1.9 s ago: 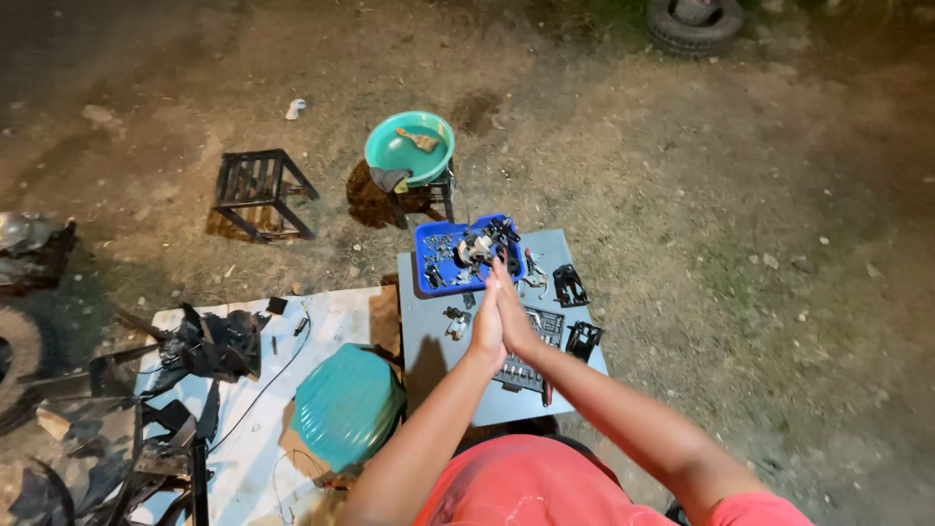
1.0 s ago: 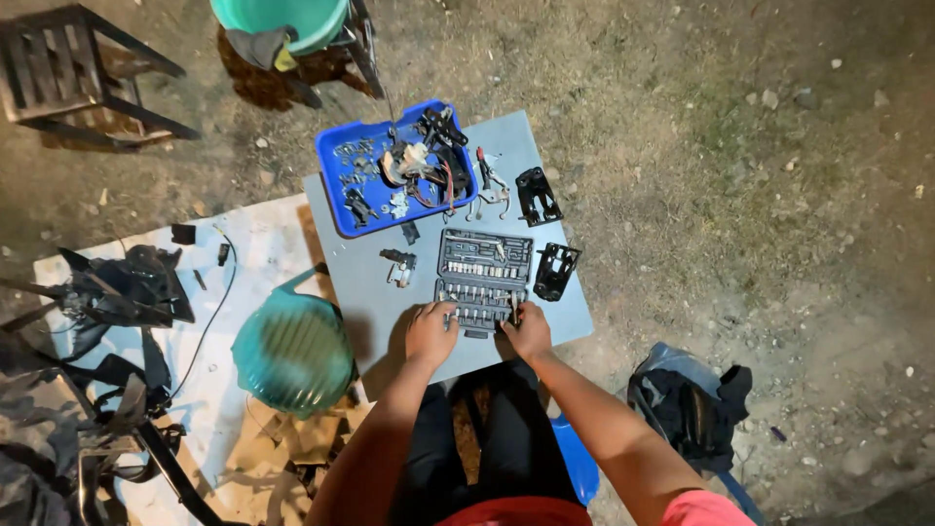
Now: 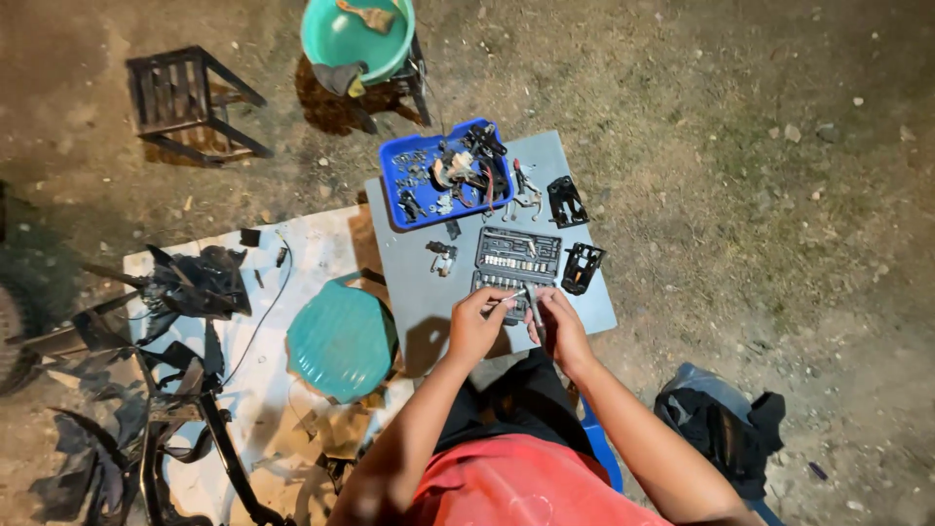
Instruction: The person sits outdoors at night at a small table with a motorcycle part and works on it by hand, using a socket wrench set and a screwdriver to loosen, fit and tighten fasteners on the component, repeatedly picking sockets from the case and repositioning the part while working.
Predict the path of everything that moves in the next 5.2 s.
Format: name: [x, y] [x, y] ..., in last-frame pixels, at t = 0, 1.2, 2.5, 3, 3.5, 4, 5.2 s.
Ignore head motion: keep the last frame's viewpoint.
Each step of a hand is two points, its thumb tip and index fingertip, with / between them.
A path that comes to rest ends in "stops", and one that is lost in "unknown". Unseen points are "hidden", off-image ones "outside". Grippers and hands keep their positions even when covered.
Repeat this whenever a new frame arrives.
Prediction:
ratchet wrench with red and black handle: [536, 316] [528, 350] [527, 354] [527, 353] [527, 354] [551, 338] [542, 309]
small steel socket bit: [513, 297] [494, 379] [492, 382] [493, 380] [495, 382] [506, 361] hidden
left hand: [510, 301]/[509, 294] [478, 388]/[476, 375] [478, 382]/[483, 372] [479, 380]/[484, 371] [482, 384]/[485, 373] [499, 371]/[504, 360] [487, 324]/[488, 330]
right hand: [548, 295]/[534, 296] [526, 381]/[507, 369] [524, 392]/[508, 377] [524, 390]/[509, 376] [526, 394]/[510, 378] [552, 363]/[534, 356] [521, 306]/[530, 311]

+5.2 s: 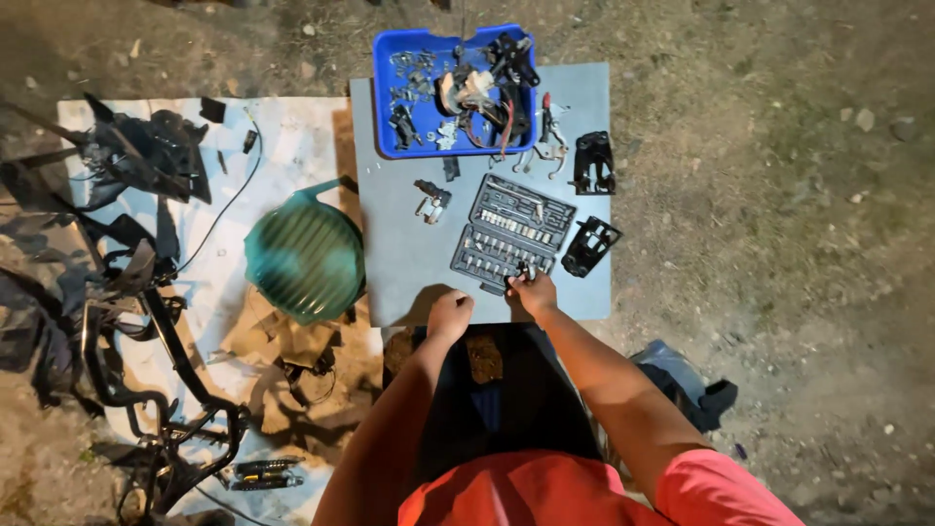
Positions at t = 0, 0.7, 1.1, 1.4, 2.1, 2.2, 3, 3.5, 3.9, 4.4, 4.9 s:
ratchet wrench with red and black handle: [530, 273] [542, 287] [543, 297] [550, 290] [574, 352] [575, 362] [586, 360] [537, 398] [534, 392] [542, 382] [544, 379]
small steel socket bit: hidden hidden hidden [504, 265] [550, 353] [554, 374] [468, 358] [508, 387] [511, 387] [516, 380] [516, 372]
left hand: [471, 298]/[470, 303] [495, 264]/[485, 261] [493, 265]/[484, 259] [508, 266]/[502, 256] [546, 355]/[543, 350] [554, 376]/[551, 371] [463, 362]/[468, 351] [503, 398]/[501, 390] [501, 400]/[503, 392] [509, 390]/[511, 375] [509, 378]/[509, 362]
right hand: [510, 278]/[519, 284] [523, 291]/[530, 289] [523, 302]/[531, 301] [533, 292]/[532, 295] [583, 308]/[571, 338] [581, 316]/[574, 349] [582, 338]/[588, 364] [526, 383]/[515, 388] [526, 377]/[517, 383] [532, 367]/[523, 370] [530, 354]/[519, 361]

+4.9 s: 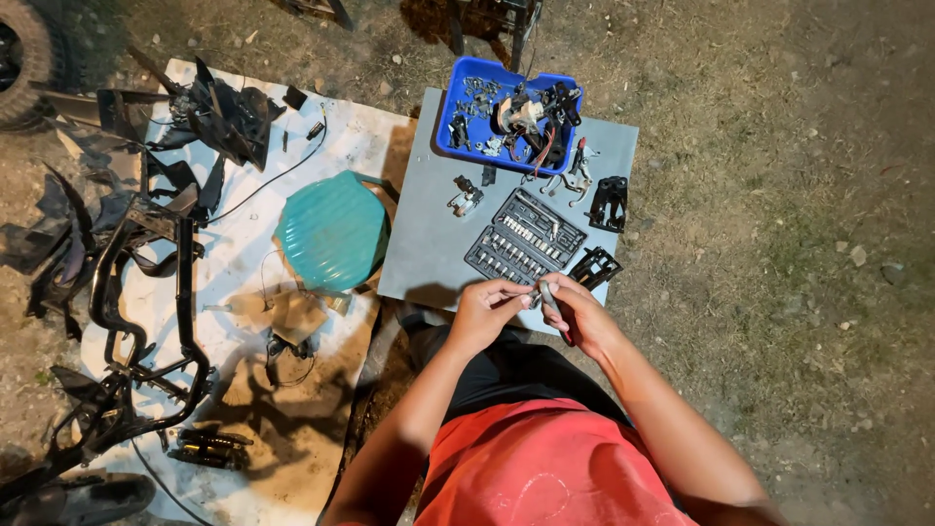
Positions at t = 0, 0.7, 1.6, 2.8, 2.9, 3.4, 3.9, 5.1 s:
ratchet wrench with red and black handle: [554, 310] [546, 339] [513, 292] [516, 288] [515, 285] [518, 268] [502, 263] [504, 295]
small black and silver motorcycle part: [466, 196] [466, 196] [466, 196] [466, 196] [466, 196] [466, 196] [482, 217] [504, 246]
small steel socket bit: [533, 298] [526, 310] [495, 269] [494, 258] [495, 256] [490, 248] [487, 242] [493, 285]
left hand: [525, 302]/[529, 290] [518, 318]/[522, 307] [493, 272]/[490, 262] [486, 262]/[487, 262] [486, 263]/[490, 262] [463, 235]/[449, 216] [467, 244]/[457, 224] [483, 305]/[475, 281]
right hand: [552, 284]/[539, 290] [546, 307]/[533, 304] [516, 264]/[503, 258] [515, 254]/[506, 259] [516, 252]/[512, 260] [520, 243]/[515, 251] [499, 245]/[493, 240] [502, 290]/[496, 273]

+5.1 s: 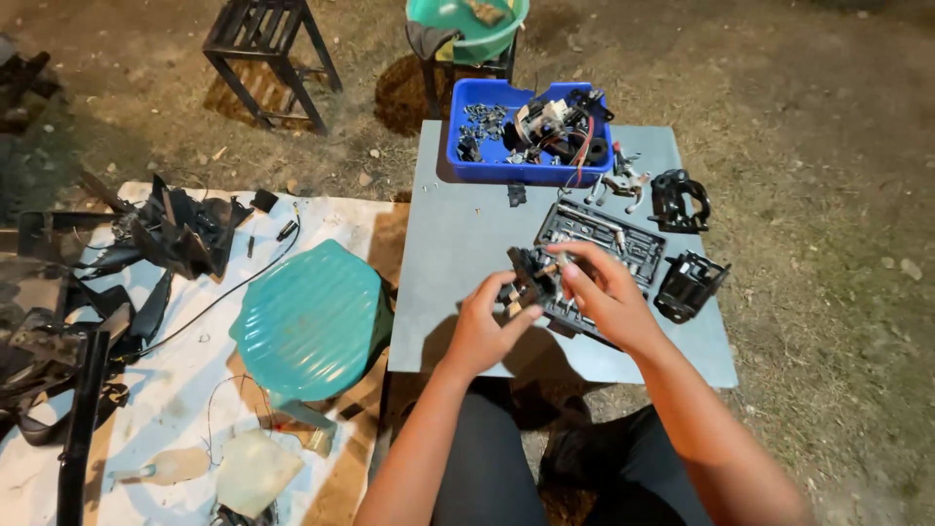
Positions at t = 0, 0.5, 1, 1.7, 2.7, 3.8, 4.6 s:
ratchet wrench with red and black handle: [570, 281] [602, 293] [604, 297] [535, 284] [505, 283] [495, 292] [529, 254]
small black and silver motorcycle part: [526, 283] [539, 307] [500, 269] [509, 299] [493, 287] [498, 303] [479, 259]
small steel socket bit: [549, 269] [581, 278] [587, 283] hidden hidden hidden [509, 242]
left hand: [537, 311]/[517, 280] [546, 324]/[534, 300] [513, 280]/[492, 260] [509, 313]/[499, 284] [467, 285]/[477, 283] [488, 295]/[489, 290] [485, 277]/[476, 260]
right hand: [567, 269]/[551, 252] [601, 280]/[584, 262] [601, 285]/[589, 270] [537, 291]/[534, 267] [527, 465]/[532, 459] [511, 316]/[513, 275] [530, 237]/[511, 240]

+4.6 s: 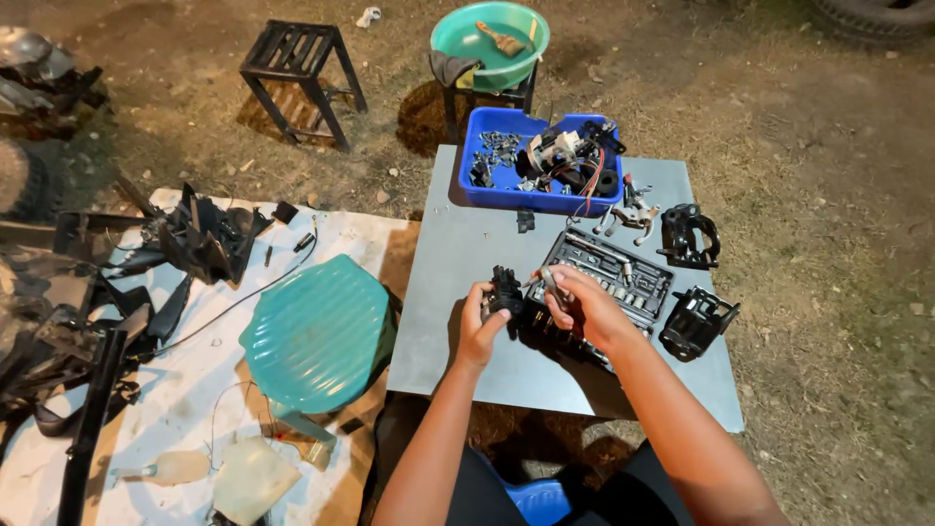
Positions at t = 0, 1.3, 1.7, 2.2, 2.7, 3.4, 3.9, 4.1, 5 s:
ratchet wrench with red and black handle: [557, 292] [528, 296] [529, 298] [540, 301] [556, 311] [586, 342] [587, 352] [588, 352] [593, 360]
small black and silver motorcycle part: [503, 295] [502, 302] [503, 301] [503, 300] [508, 302] [543, 364] [553, 362] [555, 363] [560, 367]
small steel socket bit: [535, 278] hidden hidden hidden [529, 291] [565, 343] [570, 349] [570, 349] [577, 356]
left hand: [505, 313]/[497, 293] [521, 314]/[495, 293] [524, 314]/[496, 294] [519, 318]/[495, 294] [523, 317]/[498, 296] [557, 388]/[545, 352] [563, 384]/[553, 350] [564, 385]/[556, 351] [571, 394]/[560, 358]
right hand: [558, 274]/[537, 275] [534, 310]/[528, 287] [530, 311]/[524, 287] [540, 301]/[531, 291] [557, 293]/[542, 287] [583, 351]/[571, 326] [592, 366]/[577, 340] [593, 363]/[578, 337] [599, 372]/[585, 347]

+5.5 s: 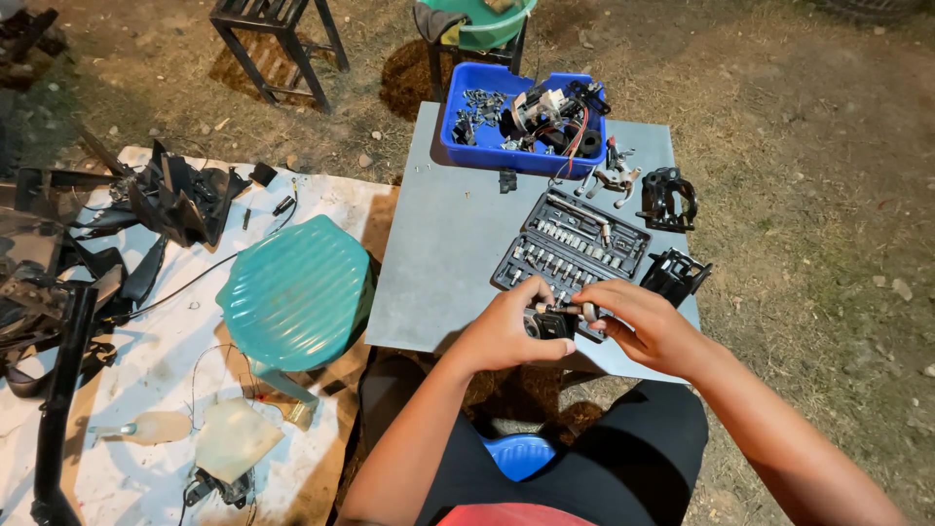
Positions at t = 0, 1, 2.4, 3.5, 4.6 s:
ratchet wrench with red and black handle: [590, 313] [594, 313] [601, 322] [600, 328] [600, 337]
left hand: [569, 352]/[545, 311] [570, 344]/[541, 300] [577, 340]/[558, 285] [582, 344]/[567, 311] [588, 358]/[569, 321]
right hand: [595, 327]/[579, 298] [596, 325]/[586, 303] [597, 331]/[593, 307] [596, 328]/[594, 311] [606, 324]/[609, 318]

